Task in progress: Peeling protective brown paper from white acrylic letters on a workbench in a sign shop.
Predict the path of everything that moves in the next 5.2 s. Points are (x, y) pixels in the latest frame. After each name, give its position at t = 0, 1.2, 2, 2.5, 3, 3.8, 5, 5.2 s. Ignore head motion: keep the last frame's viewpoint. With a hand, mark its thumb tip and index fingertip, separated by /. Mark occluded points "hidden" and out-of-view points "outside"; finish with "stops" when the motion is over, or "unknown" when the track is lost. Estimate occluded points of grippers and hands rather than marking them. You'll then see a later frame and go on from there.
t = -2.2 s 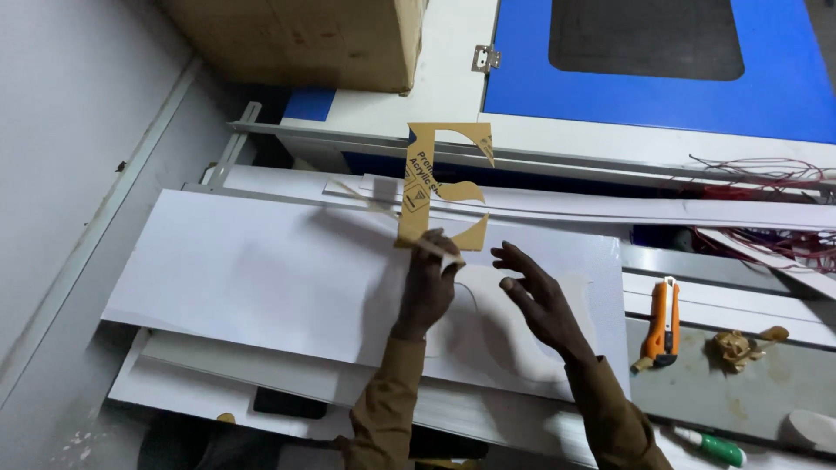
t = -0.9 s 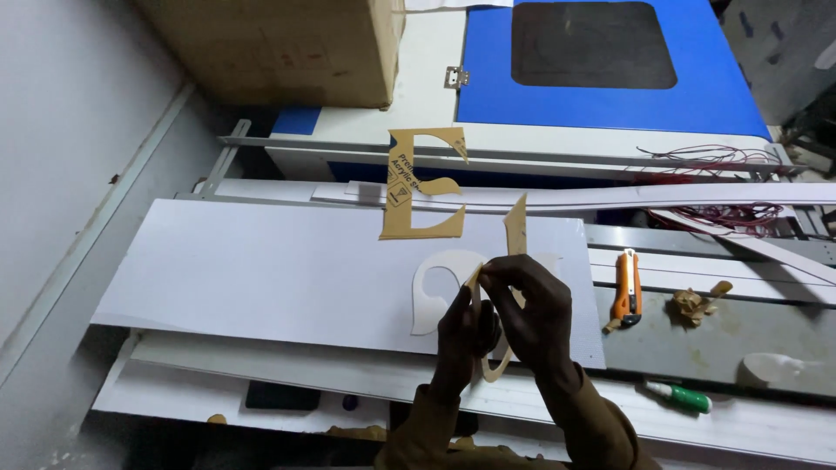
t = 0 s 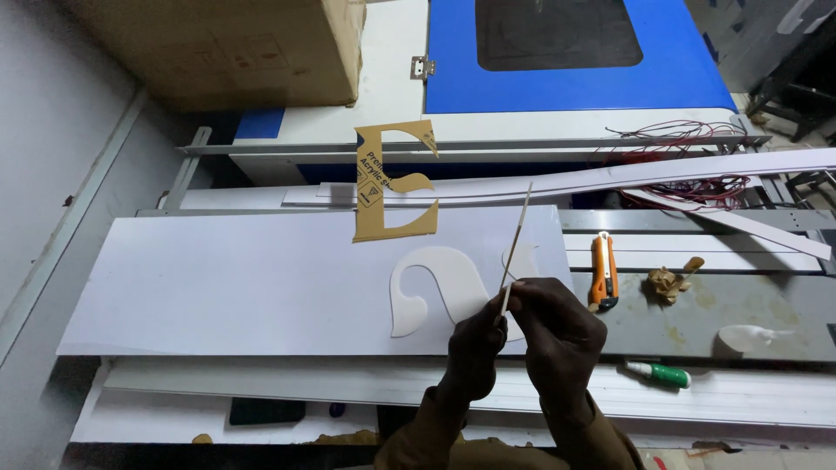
acrylic letter U: (512, 268) (524, 274) (522, 283) (492, 284) (453, 296) (468, 299) (488, 269) (484, 265)
brown protective paper scraps: hidden hidden hidden (479, 307) (462, 319) (457, 347) (455, 295) (455, 332)
left hand: (497, 330)/(508, 290) (502, 335)/(506, 304) (494, 315)/(501, 297) (453, 280)/(457, 254) (402, 259)/(421, 245) (426, 259)/(451, 245) (412, 310)/(419, 285) (405, 294)/(418, 275)
right hand: (510, 299)/(511, 289) (520, 295)/(523, 291) (493, 304)/(505, 285) (484, 305)/(483, 315) (489, 313)/(486, 312) (448, 319)/(444, 320) (474, 292)/(470, 294) (467, 307)/(459, 308)

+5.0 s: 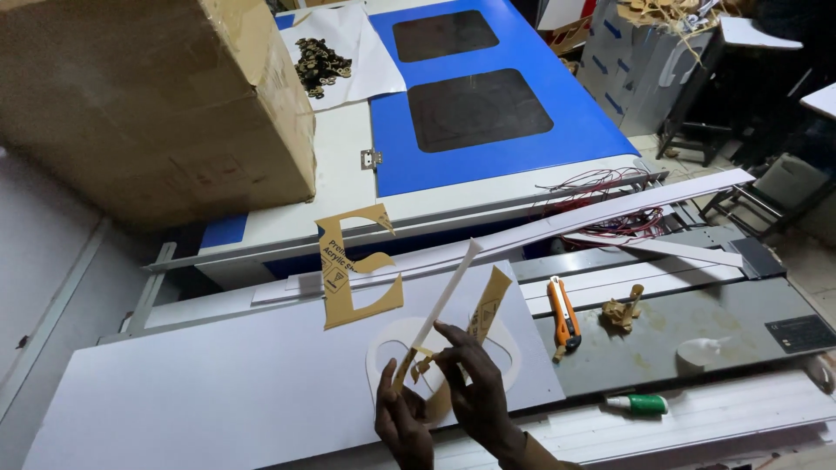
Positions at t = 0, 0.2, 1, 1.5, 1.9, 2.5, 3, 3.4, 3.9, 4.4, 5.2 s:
acrylic letter U: (452, 333) (450, 330) (428, 334) (422, 365) (427, 340) (442, 362) (423, 377) (405, 345) (377, 335) (388, 341) (321, 350)
brown protective paper scraps: (423, 366) (429, 403) (427, 385) (444, 373) (429, 399) (450, 375) (440, 360) (435, 389) (396, 391) (427, 402) (483, 393)
left hand: (388, 388)/(392, 362) (379, 374)/(390, 351) (438, 411)/(407, 342) (416, 428)/(413, 377) (361, 404)/(411, 378) (457, 400)/(438, 341) (439, 390)/(437, 348) (366, 389)/(412, 345) (351, 335)/(374, 328) (309, 340)/(372, 327) (259, 357)/(299, 329)
right hand: (440, 358)/(437, 362) (437, 375)/(429, 378) (424, 378)/(422, 359) (425, 377)/(428, 370) (439, 394)/(431, 395) (438, 327)/(444, 336) (428, 330)/(432, 325) (434, 404)/(430, 365) (406, 397)/(386, 344) (403, 408)/(400, 395) (457, 381)/(451, 385)

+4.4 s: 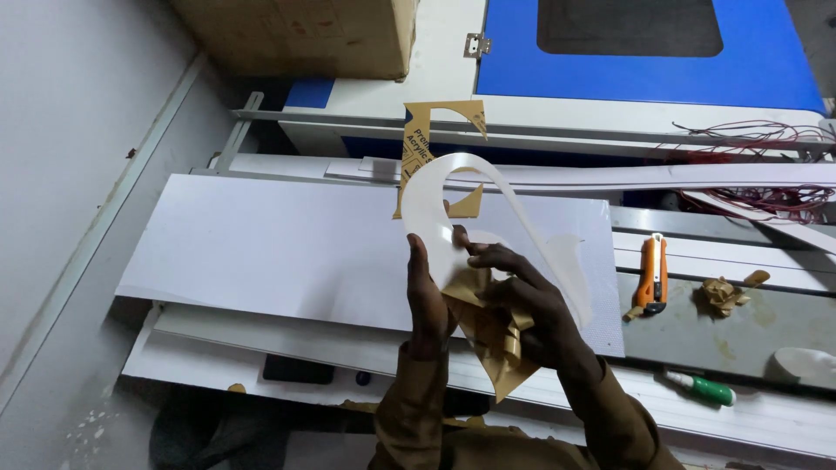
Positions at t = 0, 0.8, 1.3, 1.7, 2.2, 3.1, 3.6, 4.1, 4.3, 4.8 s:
acrylic letter U: (477, 248) (401, 237) (388, 234) (387, 256) (482, 263) stops
acrylic letter E: (434, 150) (434, 150) (434, 150) (434, 150) (434, 150) (434, 150) (419, 139) (404, 178) (409, 191) (416, 183)
white acrylic letter S: (516, 274) (516, 274) (516, 274) (516, 274) (518, 285) (540, 280) stops
brown protective paper scraps: (503, 320) (556, 329) (609, 330) (676, 295) (580, 267) (546, 255) (527, 260) (507, 265) (509, 268) (507, 275)
left hand: (395, 223)/(459, 229) (340, 226)/(380, 210) (329, 229)/(351, 202) (336, 288)/(359, 251) (441, 306)/(452, 320) (498, 230)/(495, 208) (431, 167)/(399, 151) (441, 216)/(432, 203) (448, 229)/(454, 223) (411, 263)/(463, 236)
right hand: (478, 318)/(475, 304) (532, 309)/(522, 310) (576, 303)/(567, 310) (641, 276)/(637, 267) (634, 259)/(566, 235) (542, 239)/(527, 250) (520, 256)/(501, 266) (481, 255)/(479, 265) (484, 260)/(489, 278) (478, 272)/(487, 290)

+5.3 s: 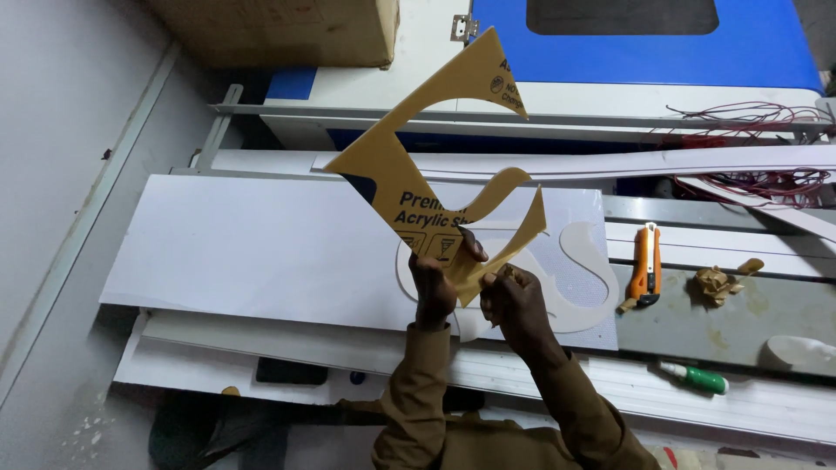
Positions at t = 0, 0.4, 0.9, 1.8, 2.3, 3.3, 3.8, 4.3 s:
acrylic letter E: (431, 189) (424, 193) (395, 205) (411, 239) (400, 233) (414, 229) (413, 222) (422, 223)
brown protective paper scraps: (507, 277) (513, 281) hidden hidden hidden (510, 294) (463, 303) (472, 308)
left hand: (416, 267)/(467, 239) (421, 268)/(463, 231) (399, 274)/(416, 231) (415, 308)/(450, 265) (404, 294)/(449, 275) (386, 270)/(430, 246) (387, 260)/(434, 235) (391, 280)/(463, 261)
right hand: (485, 273)/(493, 289) (485, 278)/(493, 297) (502, 289)/(503, 300) (503, 249)/(503, 267) (507, 250)/(507, 266) (503, 298)/(515, 308) (471, 324)/(457, 278) (473, 315)/(463, 304)

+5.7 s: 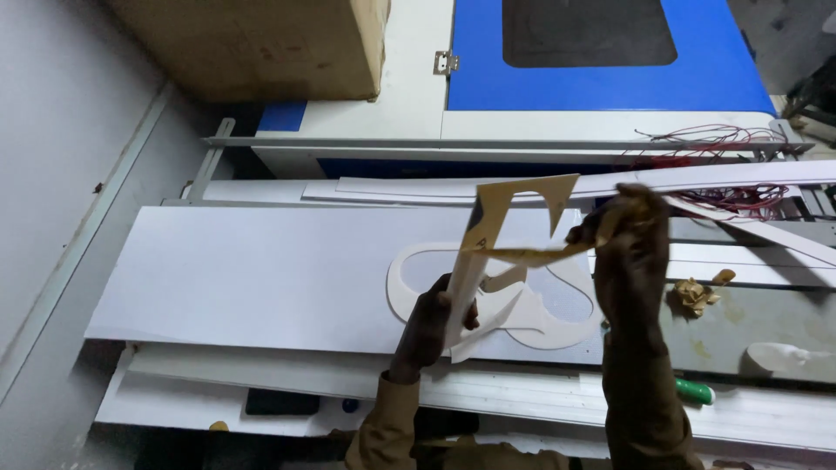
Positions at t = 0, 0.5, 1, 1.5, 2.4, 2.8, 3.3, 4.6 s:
acrylic letter E: (490, 268) (487, 256) (502, 260) (505, 266) (435, 282) (456, 287) (480, 286) (445, 312)
brown protective paper scraps: (604, 228) (493, 276) (498, 278) (501, 281) (747, 221) (538, 278) (518, 233) (520, 240)
left hand: (449, 293)/(476, 287) (467, 288)/(483, 281) (468, 267)/(468, 230) (473, 280)/(481, 259) (382, 267)/(426, 247) (420, 288)/(455, 250) (456, 310)/(477, 271) (392, 299)/(440, 269)
right hand: (601, 222)/(626, 187) (481, 279)/(479, 272) (501, 272)/(484, 254) (473, 300)/(490, 275) (705, 229)/(734, 235) (535, 286)/(513, 266) (508, 240)/(509, 234) (513, 240)/(511, 242)

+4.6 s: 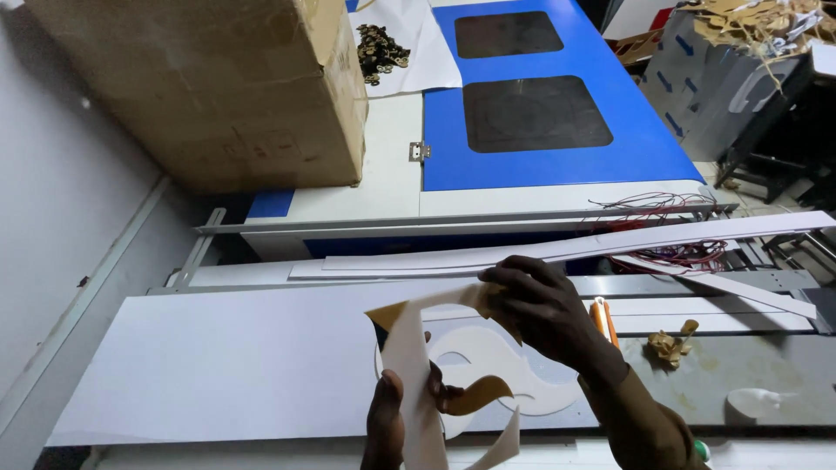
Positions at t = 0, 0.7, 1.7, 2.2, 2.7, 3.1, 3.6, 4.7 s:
acrylic letter E: (434, 379) (439, 374) (416, 335) (423, 338) (439, 342) (436, 340) (433, 344) (488, 366)
brown protective paper scraps: (496, 303) (499, 305) hidden hidden (493, 374) (493, 375) (488, 375) hidden
left hand: (381, 369)/(426, 337) (380, 345)/(426, 351) (392, 379)/(436, 336) (420, 399)/(442, 335) (426, 414)/(463, 355) (429, 419)/(466, 362) (432, 422)/(464, 362) (476, 433)/(486, 398)
right hand: (490, 304)/(488, 306) (516, 315)/(509, 321) (448, 364)/(446, 359) (456, 361)/(456, 354) (465, 363)/(456, 357) (461, 367)/(458, 365) (461, 368)/(460, 372) (460, 382)/(456, 378)

